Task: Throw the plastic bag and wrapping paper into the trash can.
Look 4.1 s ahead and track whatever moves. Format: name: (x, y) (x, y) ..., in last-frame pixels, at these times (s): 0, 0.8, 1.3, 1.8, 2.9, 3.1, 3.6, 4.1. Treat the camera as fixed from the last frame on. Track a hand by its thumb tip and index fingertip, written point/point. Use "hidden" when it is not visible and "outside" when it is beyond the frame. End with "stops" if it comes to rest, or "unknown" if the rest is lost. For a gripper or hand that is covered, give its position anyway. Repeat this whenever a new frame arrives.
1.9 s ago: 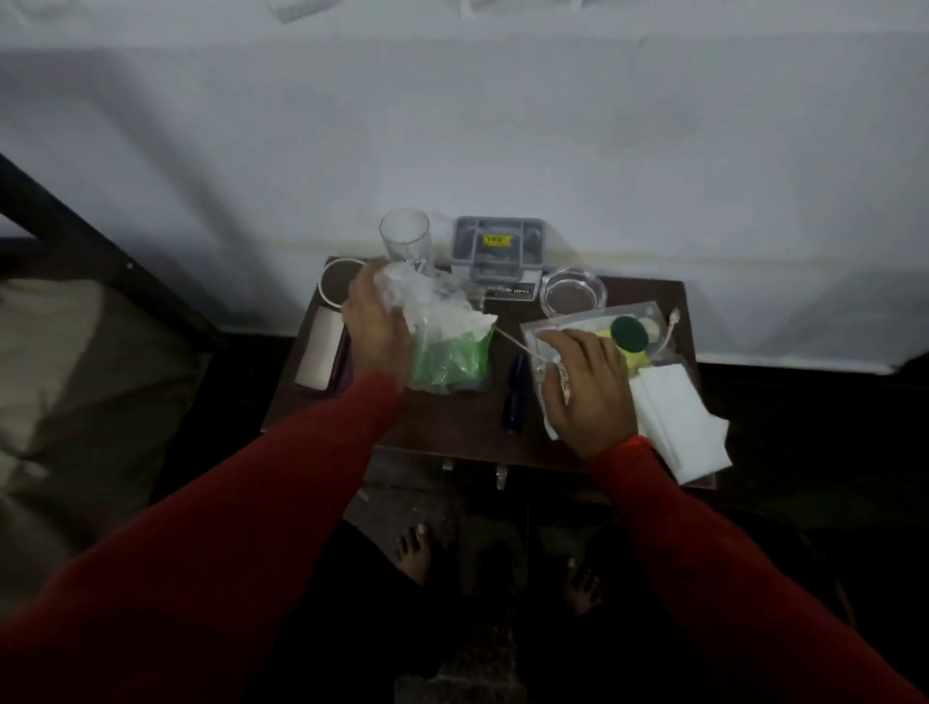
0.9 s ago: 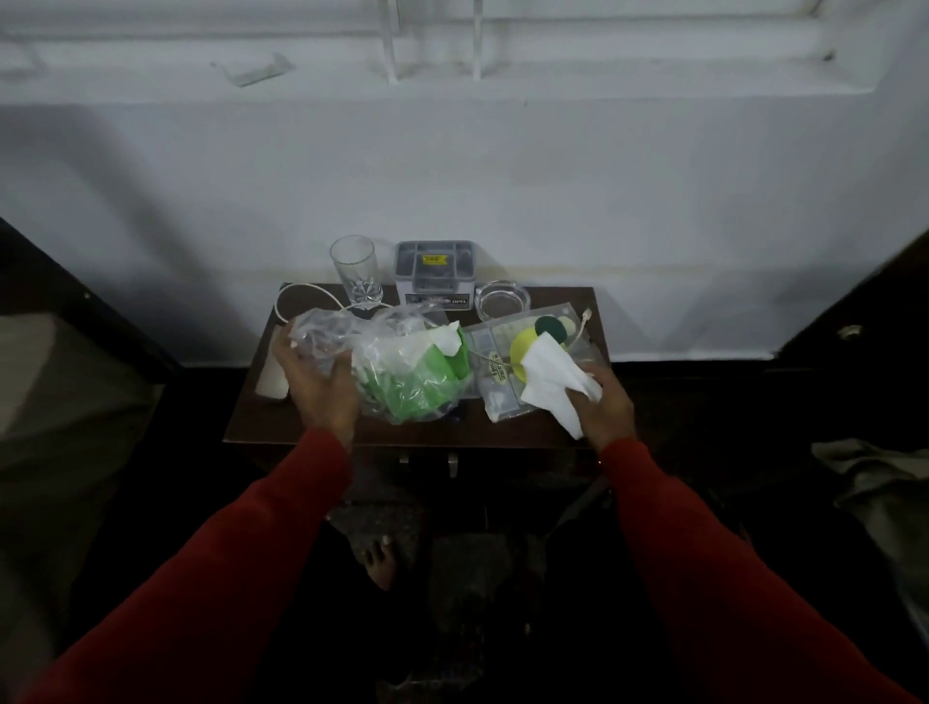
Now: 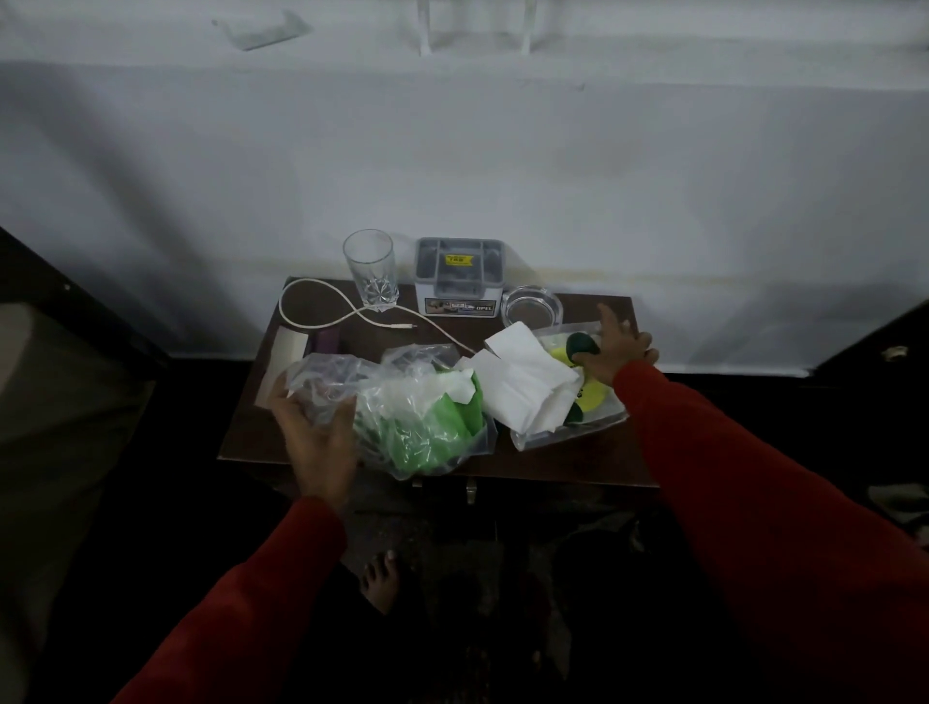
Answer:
clear plastic bag with green contents: (404, 411) (406, 413) (428, 414) (381, 399) (802, 458) (820, 537) (709, 604) (740, 594)
clear wrapper with yellow and green label: (584, 382) (561, 386) (569, 307) (585, 279) (805, 413) (835, 510) (723, 563) (670, 567)
left hand: (348, 396)/(301, 374) (358, 404)/(311, 380) (377, 405)/(328, 381) (341, 405)/(277, 388) (715, 368)/(752, 376) (852, 458)/(803, 481) (727, 499)/(722, 531) (717, 491)/(731, 520)
right hand: (578, 360)/(599, 310) (590, 348)/(586, 347) (643, 286)/(645, 278) (657, 266)/(667, 260) (848, 466)/(909, 458) (890, 573)/(887, 546) (749, 588)/(738, 574) (661, 599)/(675, 559)

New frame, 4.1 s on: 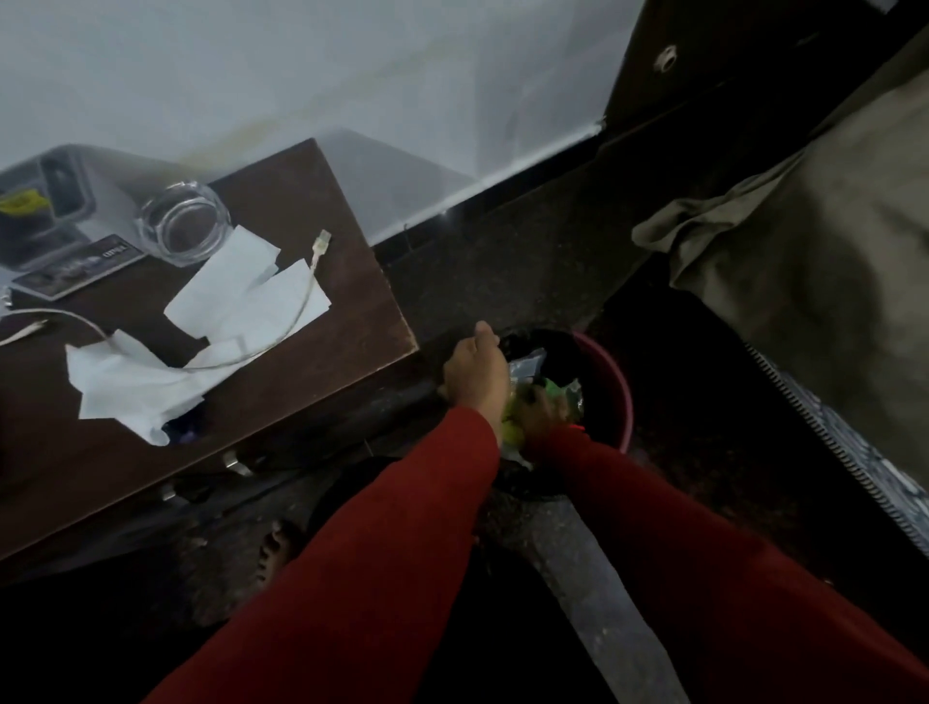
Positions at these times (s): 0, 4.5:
clear plastic bag with green contents: (559, 399) (554, 375)
clear wrapper with yellow and green label: (520, 398) (520, 374)
left hand: (478, 321)/(506, 343) (579, 406)/(570, 393)
right hand: (515, 434)/(520, 389) (594, 317)/(596, 301)

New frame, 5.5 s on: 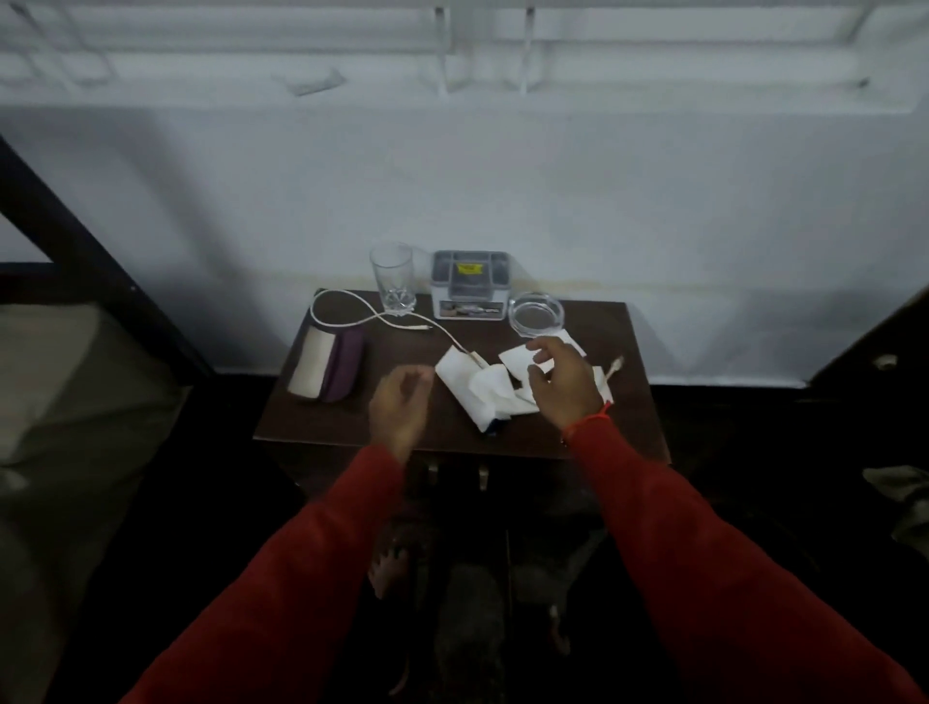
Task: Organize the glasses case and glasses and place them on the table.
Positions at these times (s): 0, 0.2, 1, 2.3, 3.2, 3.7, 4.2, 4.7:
large white tissue: (473, 388) (473, 388) (464, 381) (517, 357) (485, 326) stops
purple glasses case: (327, 364) (327, 364) (337, 364) (422, 354) (412, 337) (431, 341) (436, 332) (425, 344)
blue glasses: (495, 428) (495, 428) (495, 428) (495, 428) (480, 398) (456, 346) (435, 355) hidden
left hand: (432, 374)/(432, 386) (425, 368)/(427, 370) (316, 378)/(302, 370) (403, 379)/(394, 358) (390, 345)/(409, 339) (435, 356)/(442, 354) (417, 347)/(444, 341) (429, 346)/(453, 356)
right hand: (538, 372)/(528, 351) (526, 364)/(519, 356) (461, 394)/(471, 367) (568, 354)/(573, 345) (474, 411)/(488, 404) (464, 354)/(465, 348) (487, 318)/(477, 317) (433, 376)/(440, 338)

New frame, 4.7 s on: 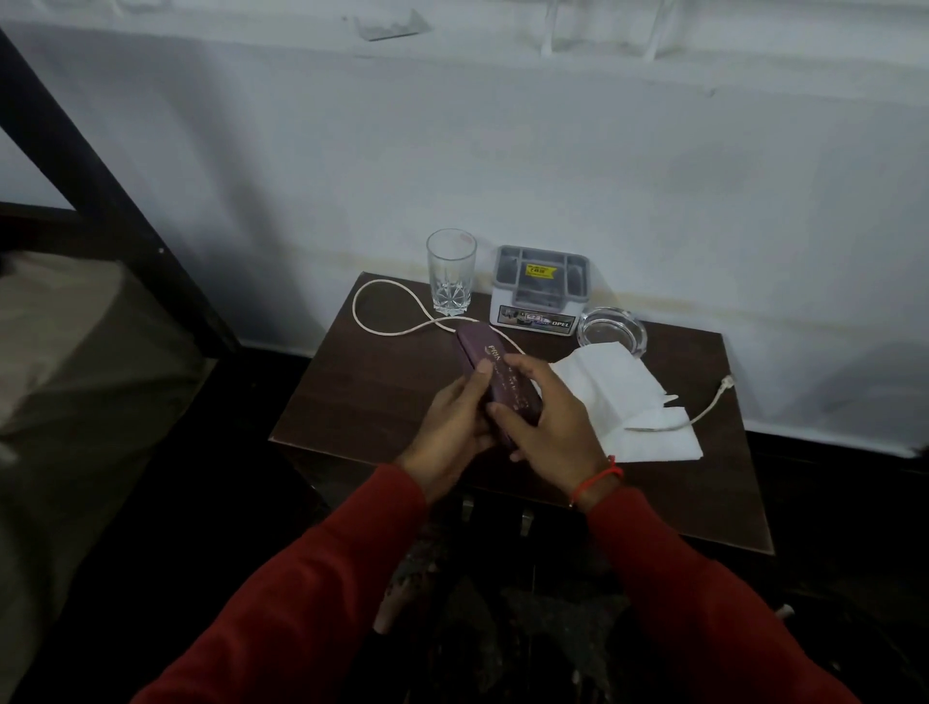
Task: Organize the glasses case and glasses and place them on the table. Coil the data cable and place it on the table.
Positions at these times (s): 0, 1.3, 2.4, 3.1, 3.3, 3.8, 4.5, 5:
large white tissue: (613, 389) (587, 390) (508, 460) stops
small crumpled white tissue: hidden hidden (613, 435) (558, 398) stops
purple glasses case: (498, 377) (482, 361) (486, 369) stops
white data cable: (496, 332) (496, 332) (496, 332) (568, 353) (587, 311) (529, 228) outside outside
left hand: (486, 363)/(512, 377) (443, 341)/(431, 342) (543, 419)/(568, 397) (583, 360)/(586, 352) (582, 318)/(592, 303) (389, 180)/(391, 179) unknown
right hand: (489, 404)/(503, 356) (602, 395)/(599, 385) (625, 430)/(608, 409) (668, 346)/(660, 346) (641, 351)/(632, 357) (732, 280)/(721, 276) unknown

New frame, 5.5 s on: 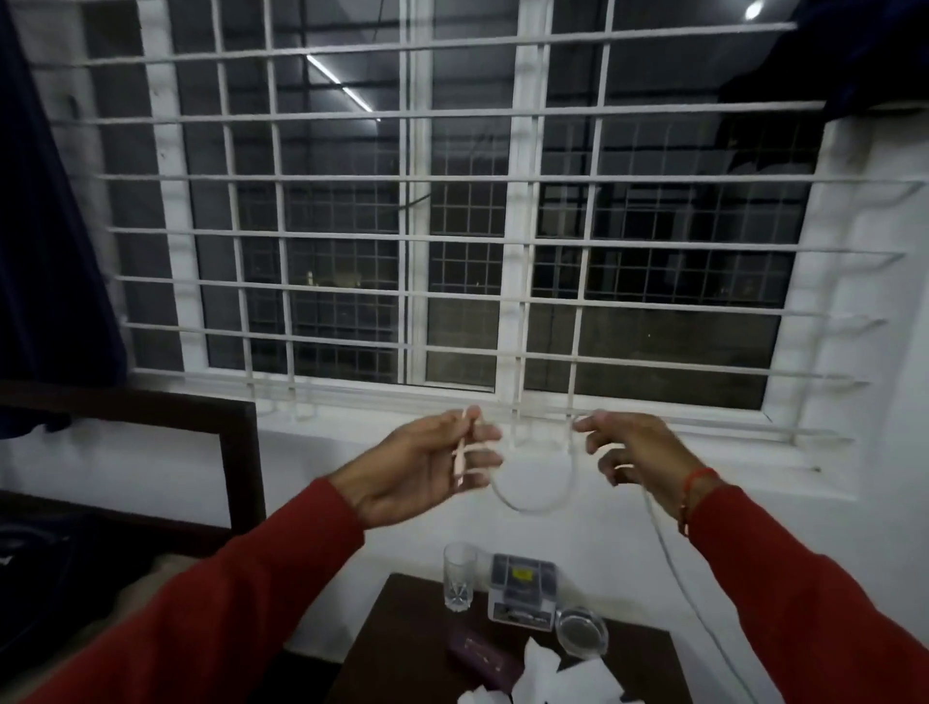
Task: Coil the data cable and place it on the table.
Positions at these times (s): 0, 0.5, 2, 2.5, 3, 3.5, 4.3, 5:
white data cable: (544, 507) (555, 460) (560, 467) (520, 419) (533, 430) (546, 469) (548, 536) (570, 519)
left hand: (476, 420)/(481, 418) (535, 401)/(545, 409) (572, 444)/(572, 498) (539, 362)/(547, 395) (546, 367)/(565, 385) (577, 416)/(578, 457) (573, 463)/(584, 556) (531, 437)/(549, 460)
right hand: (595, 412)/(579, 433) (573, 457)/(584, 467) (596, 418)/(585, 424) (529, 483)/(516, 484) (535, 500)/(514, 501) (579, 453)/(566, 463) (560, 508)/(567, 504) (602, 477)/(599, 484)

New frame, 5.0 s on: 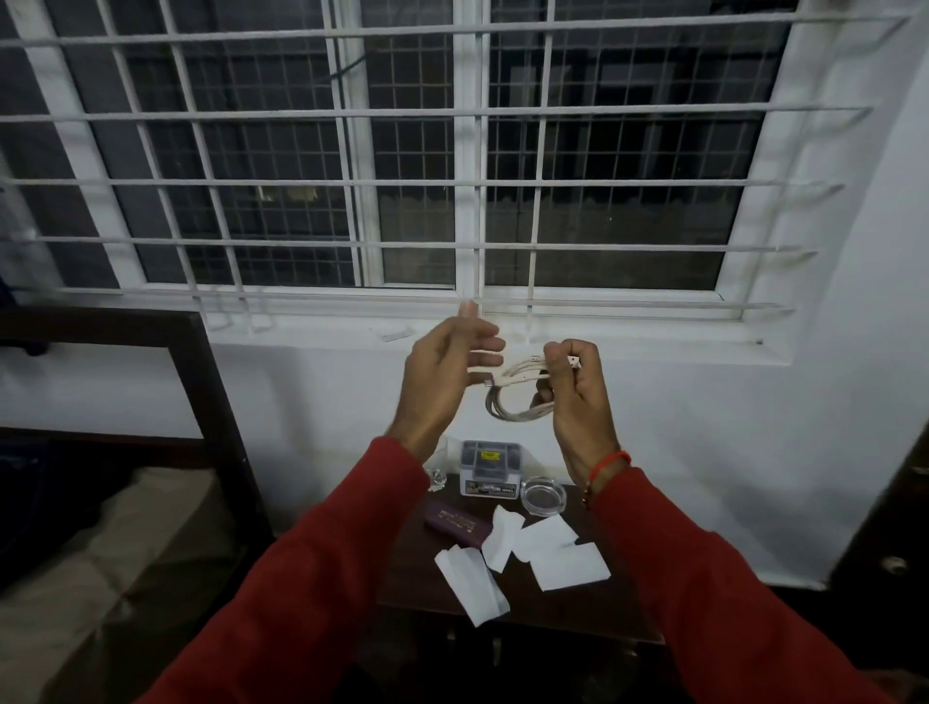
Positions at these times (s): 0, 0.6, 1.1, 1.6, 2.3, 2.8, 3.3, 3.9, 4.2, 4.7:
white data cable: (521, 392) (521, 409) (526, 427) (521, 436) (495, 447) (436, 461) (405, 475) (385, 479) (390, 471) (436, 473)
clear drinking glass: (436, 472) (436, 472) (436, 472) (436, 472) (436, 472) (436, 472) (436, 472) (418, 461) (391, 495) (404, 519)
left hand: (476, 312)/(498, 336) (466, 368)/(469, 362) (514, 413)/(516, 416) (502, 425)/(512, 426) (474, 407)/(491, 431) (420, 441)/(431, 453) (389, 460)/(398, 474) (372, 471)/(374, 479) (378, 463)/(375, 474) (424, 464)/(422, 476)
right hand: (549, 346)/(547, 355) (558, 358)/(545, 368) (549, 374)/(548, 387) (545, 381)/(544, 390) (517, 432)/(504, 434) (508, 463)/(501, 470) (456, 465)/(456, 451) (411, 460)/(430, 436) (383, 498)/(394, 468) (400, 525)/(409, 487)

